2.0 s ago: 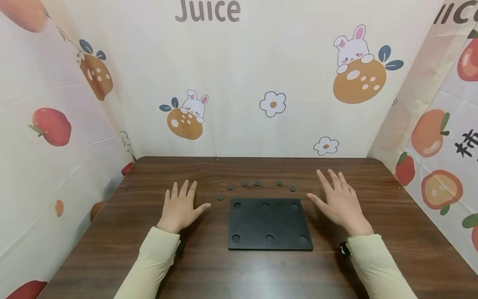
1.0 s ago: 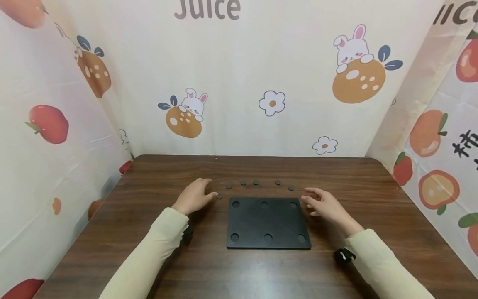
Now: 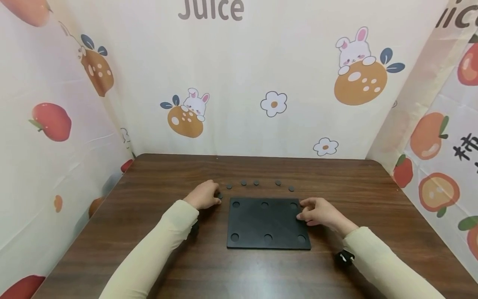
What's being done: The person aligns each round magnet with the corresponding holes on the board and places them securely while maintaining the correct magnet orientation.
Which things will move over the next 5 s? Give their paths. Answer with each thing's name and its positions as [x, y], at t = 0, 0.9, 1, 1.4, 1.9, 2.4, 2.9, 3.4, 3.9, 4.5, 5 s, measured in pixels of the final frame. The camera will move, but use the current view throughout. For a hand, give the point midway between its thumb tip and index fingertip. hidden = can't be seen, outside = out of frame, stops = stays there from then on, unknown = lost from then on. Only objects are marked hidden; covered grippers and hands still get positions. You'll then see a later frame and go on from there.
small round dark magnet: [220, 196] [221, 197] [221, 196] [222, 197] [226, 198] [231, 200] [235, 201] [238, 202] stops
left hand: [220, 199] [220, 200] [220, 200] [220, 201] [225, 202] [231, 203] [235, 204] stops

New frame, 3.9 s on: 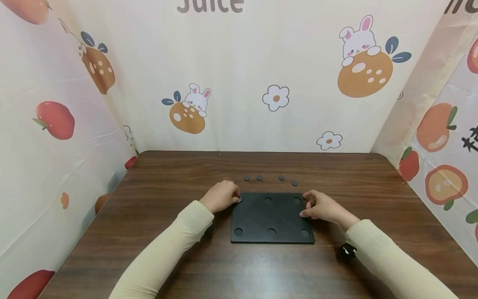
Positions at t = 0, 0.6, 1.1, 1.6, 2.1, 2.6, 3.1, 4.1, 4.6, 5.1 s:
small round dark magnet: [233, 182] [233, 182] [233, 182] [233, 182] [233, 182] [233, 182] [233, 182] [234, 186] [234, 191] [235, 196]
left hand: [240, 201] [240, 201] [241, 201] [240, 197] [235, 180] [234, 179] [233, 185] [234, 189] [234, 193] [235, 198]

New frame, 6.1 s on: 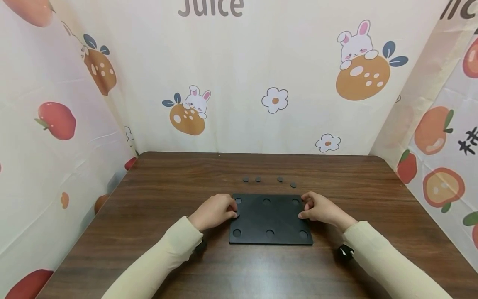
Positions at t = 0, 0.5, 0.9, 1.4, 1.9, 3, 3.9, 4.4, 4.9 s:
small round dark magnet: [238, 213] [238, 223] [238, 229] [238, 232] stops
left hand: [237, 217] [237, 226] [238, 232] [237, 236] [237, 236] [238, 235] [247, 196] [249, 175] [248, 175]

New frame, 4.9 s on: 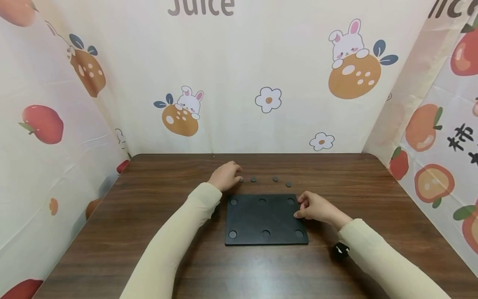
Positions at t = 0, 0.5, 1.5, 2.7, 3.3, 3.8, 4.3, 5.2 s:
small round dark magnet: [241, 180] [241, 180] [242, 181] [255, 190] [258, 195] [260, 198] [263, 200] [263, 201]
left hand: [242, 176] [243, 183] [241, 184] [256, 193] [259, 197] [260, 200] [263, 202] [264, 203]

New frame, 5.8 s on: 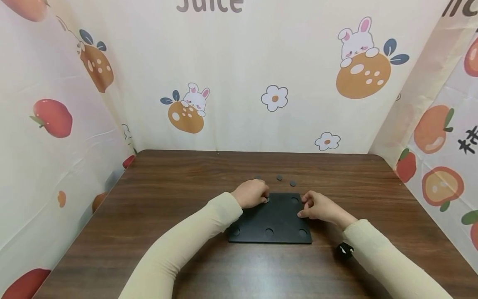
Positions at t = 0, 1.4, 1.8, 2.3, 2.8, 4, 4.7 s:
left hand: [268, 201] [259, 193] [248, 193] [237, 197] [234, 206] stops
right hand: [302, 210] [302, 211] [301, 211] [301, 211] [301, 211] [302, 210] [298, 182]

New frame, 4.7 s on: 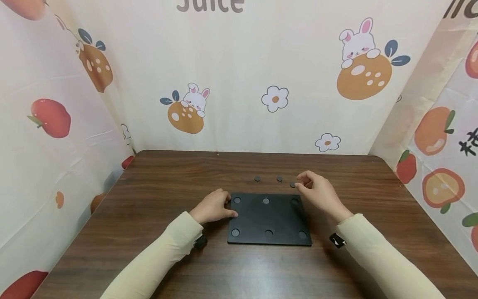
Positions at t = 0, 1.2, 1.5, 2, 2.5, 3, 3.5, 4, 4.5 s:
right hand: [298, 184] [270, 174] [263, 174] [259, 176] stops

